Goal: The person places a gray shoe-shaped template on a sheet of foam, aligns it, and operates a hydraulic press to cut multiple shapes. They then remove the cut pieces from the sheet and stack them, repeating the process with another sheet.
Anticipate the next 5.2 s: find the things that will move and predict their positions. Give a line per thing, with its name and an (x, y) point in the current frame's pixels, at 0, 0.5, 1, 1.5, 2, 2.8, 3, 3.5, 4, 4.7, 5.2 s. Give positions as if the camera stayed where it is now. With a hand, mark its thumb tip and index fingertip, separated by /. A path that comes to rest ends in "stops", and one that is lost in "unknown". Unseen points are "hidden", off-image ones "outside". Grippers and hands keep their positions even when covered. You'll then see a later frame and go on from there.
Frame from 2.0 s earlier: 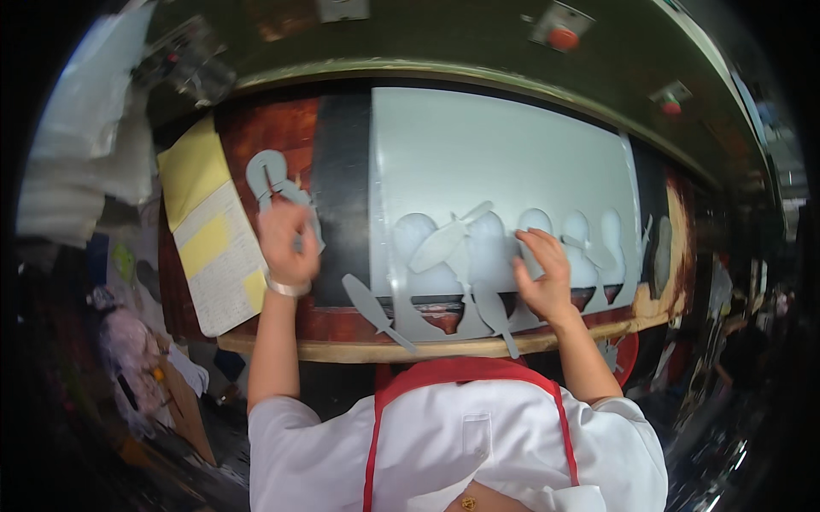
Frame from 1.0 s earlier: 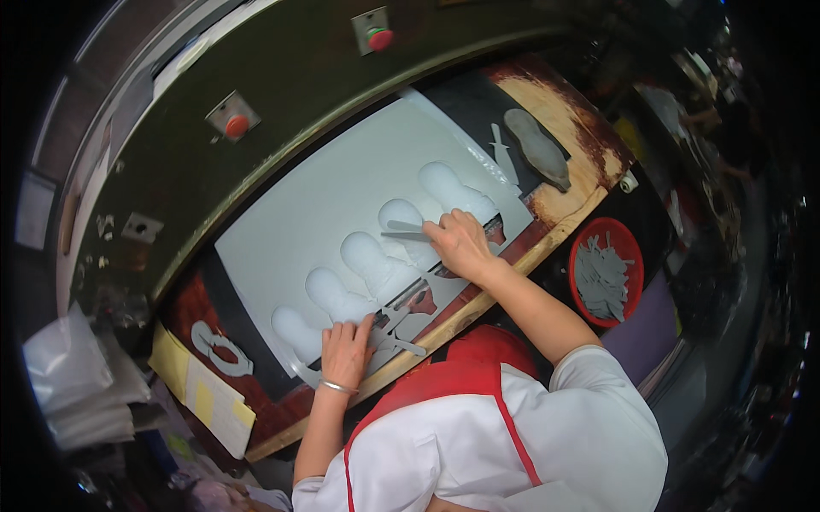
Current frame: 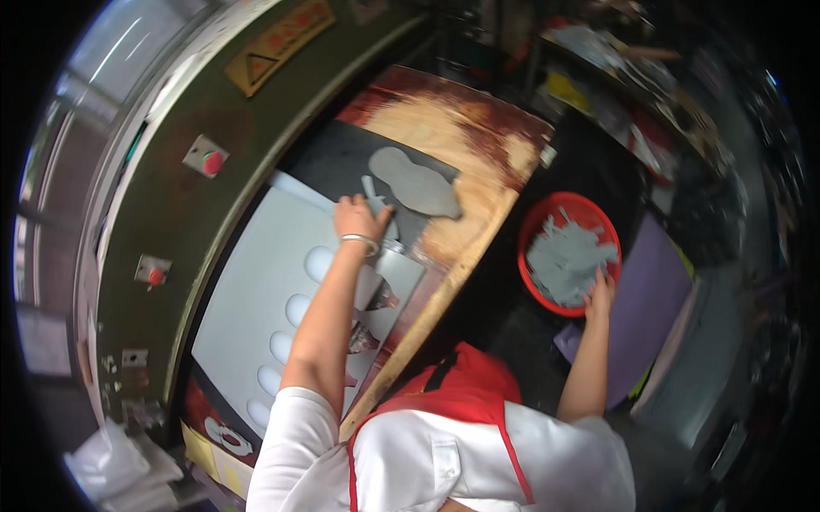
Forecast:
gray foam sheet with cutouts: (288, 307) (288, 307) (288, 307) (306, 325) (300, 311) (297, 312) (292, 313) (282, 308) stops
dark gray textured rectangular patch: hidden hidden hidden hidden hidden hidden hidden hidden (81, 334) (92, 321) (80, 320)
gray paddle-shaped foam cutout: (379, 211) (485, 274) (544, 267) hidden hidden hidden hidden hidden hidden hidden hidden
left hand: (386, 211)/(361, 202) (474, 282)/(476, 279) (300, 360)/(287, 351) (245, 404)/(245, 412) (222, 371)/(217, 380) (240, 393)/(220, 388) (206, 364)/(185, 355) (118, 285)/(103, 277) (95, 291)/(97, 294) (99, 337)/(98, 340) (80, 341)/(81, 348)
right hand: (595, 268)/(599, 273) (479, 287)/(476, 269) (558, 199)/(565, 187) (347, 231)/(363, 211) (311, 204)/(330, 191) (388, 247)/(388, 221) (387, 244)/(385, 222) (389, 233)/(388, 217) (383, 220)/(383, 209) (376, 210)/(377, 199) (375, 208)/(377, 196)

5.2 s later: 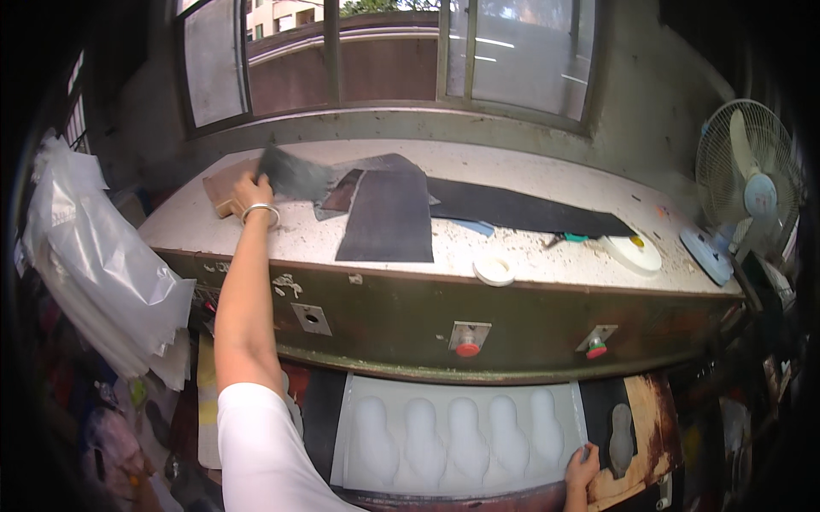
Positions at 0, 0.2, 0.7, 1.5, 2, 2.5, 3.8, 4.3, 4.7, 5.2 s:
gray foam sheet with cutouts: (461, 435) (461, 435) (461, 435) (461, 435) (457, 439) (456, 442) (412, 414) (429, 433) (432, 431) (438, 435)
white plastic cutting board: (461, 438) (461, 438) (461, 438) (461, 438) (460, 442) (458, 445) (421, 425) (437, 441) (440, 438) (446, 441)
dark gray textured rectangular patch: (295, 174) (254, 112) (589, 438) (631, 413) (605, 442) (602, 441) (616, 443) (592, 441) (579, 433) (575, 430)
left hand: (266, 178)/(256, 179) (248, 144)/(236, 141) (538, 432)/(538, 425) (525, 508)/(536, 483) (315, 483)/(293, 477) (315, 482)/(298, 489) (414, 486)/(409, 493) (423, 494)/(425, 497) (425, 496)/(429, 497) (430, 498)/(435, 500)
right hand: (580, 451)/(587, 445) (578, 453)/(587, 445) (587, 475)/(577, 459) (629, 427)/(619, 424) (589, 459)/(584, 474) (586, 461)/(580, 471) (605, 451)/(599, 465) (584, 455)/(581, 466) (565, 459)/(565, 466) (558, 451)/(568, 428)

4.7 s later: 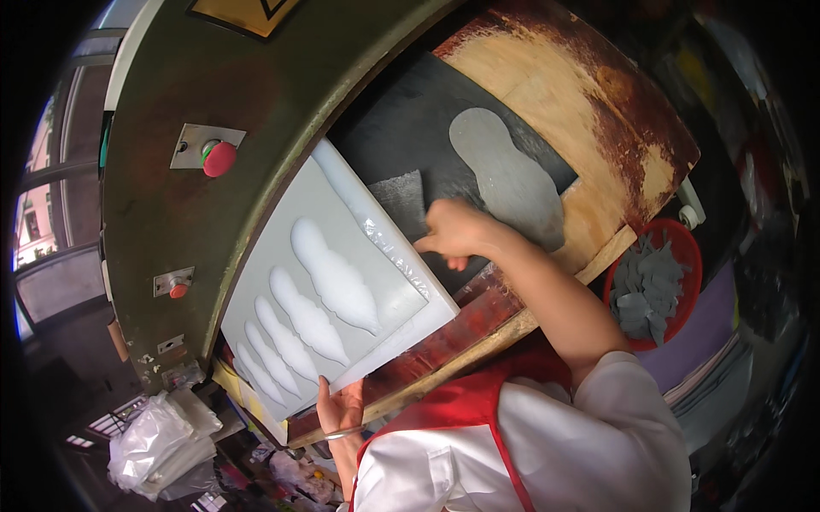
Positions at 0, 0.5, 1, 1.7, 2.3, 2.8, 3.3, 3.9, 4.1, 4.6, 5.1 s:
gray foam sheet with cutouts: (314, 288) (317, 289) (317, 285) (308, 292) (290, 292) (307, 289) (310, 284) (317, 286) (312, 290) (322, 282) (323, 276)
white plastic cutting board: (324, 288) (331, 286) (332, 285) (318, 295) (295, 297) (313, 290) (316, 285) (330, 283) (337, 283) (365, 249) (373, 204)
dark gray textured rectangular patch: (400, 201) (391, 201) hidden hidden (377, 228) hidden hidden hidden hidden hidden hidden
left hand: (318, 376)/(336, 364) (323, 374)/(343, 363) (325, 374)/(345, 362) (313, 377)/(329, 365) (295, 377)/(317, 369) (311, 372)/(327, 360) (313, 370)/(330, 357) (324, 368)/(339, 355) (330, 365)/(352, 351) (333, 363)/(315, 360) (296, 357)/(285, 361)
right hand: (419, 242)/(438, 242) (413, 228)/(399, 191) (398, 238)/(374, 199) (406, 248)/(397, 195) (394, 247)/(383, 206) (400, 244)/(382, 216) (381, 240)/(362, 212) (412, 225)/(396, 194) (508, 256)/(494, 233) (495, 237)/(494, 207) (423, 213)/(432, 213)

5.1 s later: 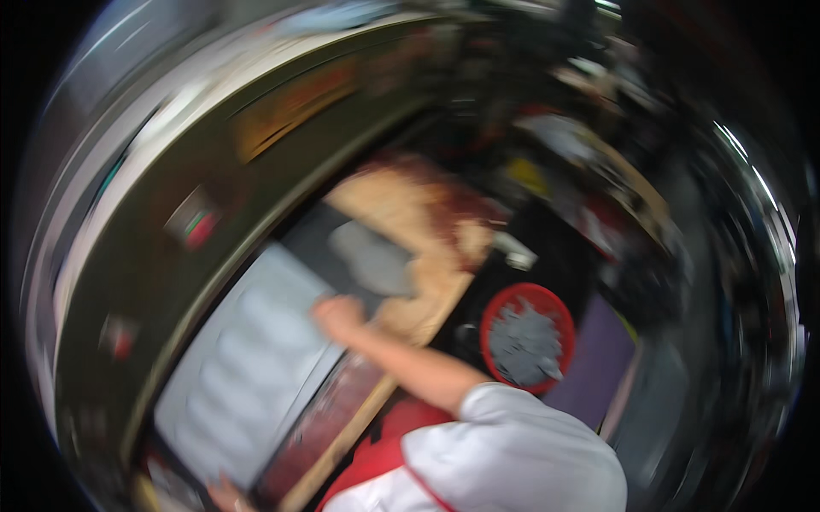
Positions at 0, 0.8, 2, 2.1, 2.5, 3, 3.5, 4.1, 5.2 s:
gray shoe-shaped cutting template: (372, 259) (374, 264) (201, 421) (203, 431) (188, 401) (188, 401) (188, 401) (207, 421) hidden
gray foam sheet with cutouts: (243, 371) (293, 337) (236, 394) (224, 398) (221, 399) (219, 373) (220, 377) (242, 395) (226, 379)
worn wooden sliding press table: (336, 410) (336, 410) (336, 410) (336, 410) (270, 447) (209, 400) (222, 404) (262, 473) (208, 401)
left hand: (220, 471)/(208, 478) (202, 391)/(194, 395) (224, 466)/(230, 474) (225, 467)/(230, 472) (214, 461)/(212, 459) (188, 433)/(195, 443) (193, 441)/(200, 447) (261, 491)/(264, 498) (186, 435)/(195, 444)
right hand: (321, 312)/(327, 314) (382, 303)/(397, 269) (225, 448)/(198, 412) (227, 456)/(195, 429) (202, 327)/(207, 292) (211, 235)/(244, 194) (271, 349)/(271, 348) (223, 456)/(193, 410) (201, 252)/(231, 211)

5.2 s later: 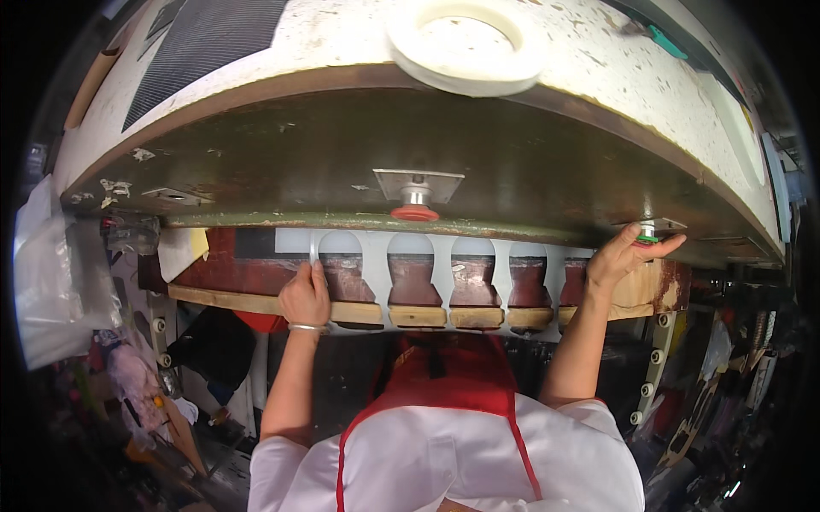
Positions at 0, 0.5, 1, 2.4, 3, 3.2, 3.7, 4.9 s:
gray shoe-shaped cutting template: hidden (436, 211) (425, 258) (489, 264) stops
gray foam sheet with cutouts: (442, 271) (448, 271) (459, 293) (454, 289) (462, 287) (456, 290) (484, 298) (553, 273)
worn wooden sliding press table: (414, 288) (418, 295) (420, 381) (417, 343) (463, 295) (461, 287) (474, 330) (636, 317)
left hand: (317, 267)/(313, 281) (314, 271)/(316, 280) (324, 248)/(301, 231) (321, 322)/(311, 310) (316, 272)/(317, 277) (321, 279)/(321, 289) (297, 307)/(291, 298) (406, 339)/(389, 340)
right hand: (632, 218)/(676, 235) (539, 311)/(551, 298) (426, 323)/(450, 273) (617, 249)/(672, 251) (580, 266)/(613, 257) (560, 280)/(564, 282) (537, 325)/(542, 327) (749, 289)/(749, 288)

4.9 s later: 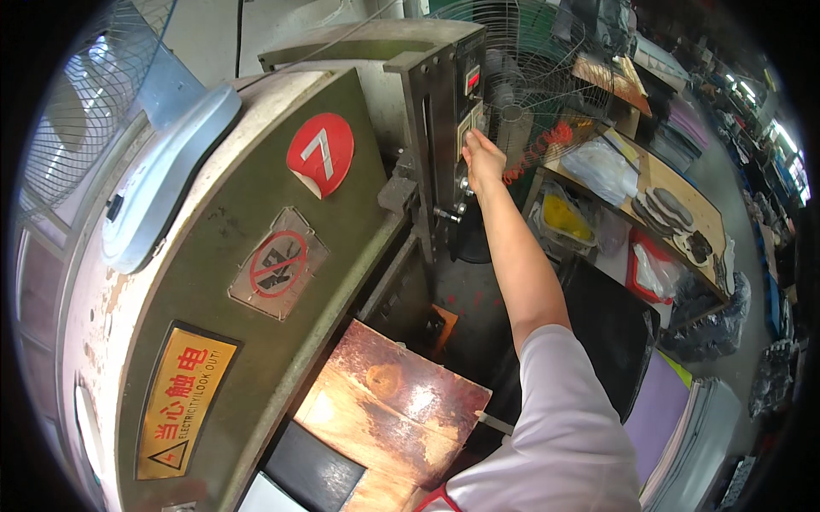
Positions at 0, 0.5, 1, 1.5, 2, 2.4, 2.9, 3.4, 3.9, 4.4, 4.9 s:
gray foam sheet with cutouts: (269, 499) (269, 499) outside outside outside outside outside outside outside outside outside
worn wooden sliding press table: (384, 416) (384, 416) outside outside outside outside outside outside outside outside outside
right hand: (468, 133)/(470, 129) (468, 132)/(471, 129) (330, 334)/(320, 319) outside outside outside outside/(196, 494) (321, 483)/(333, 477) outside outside (233, 511)/(227, 488)

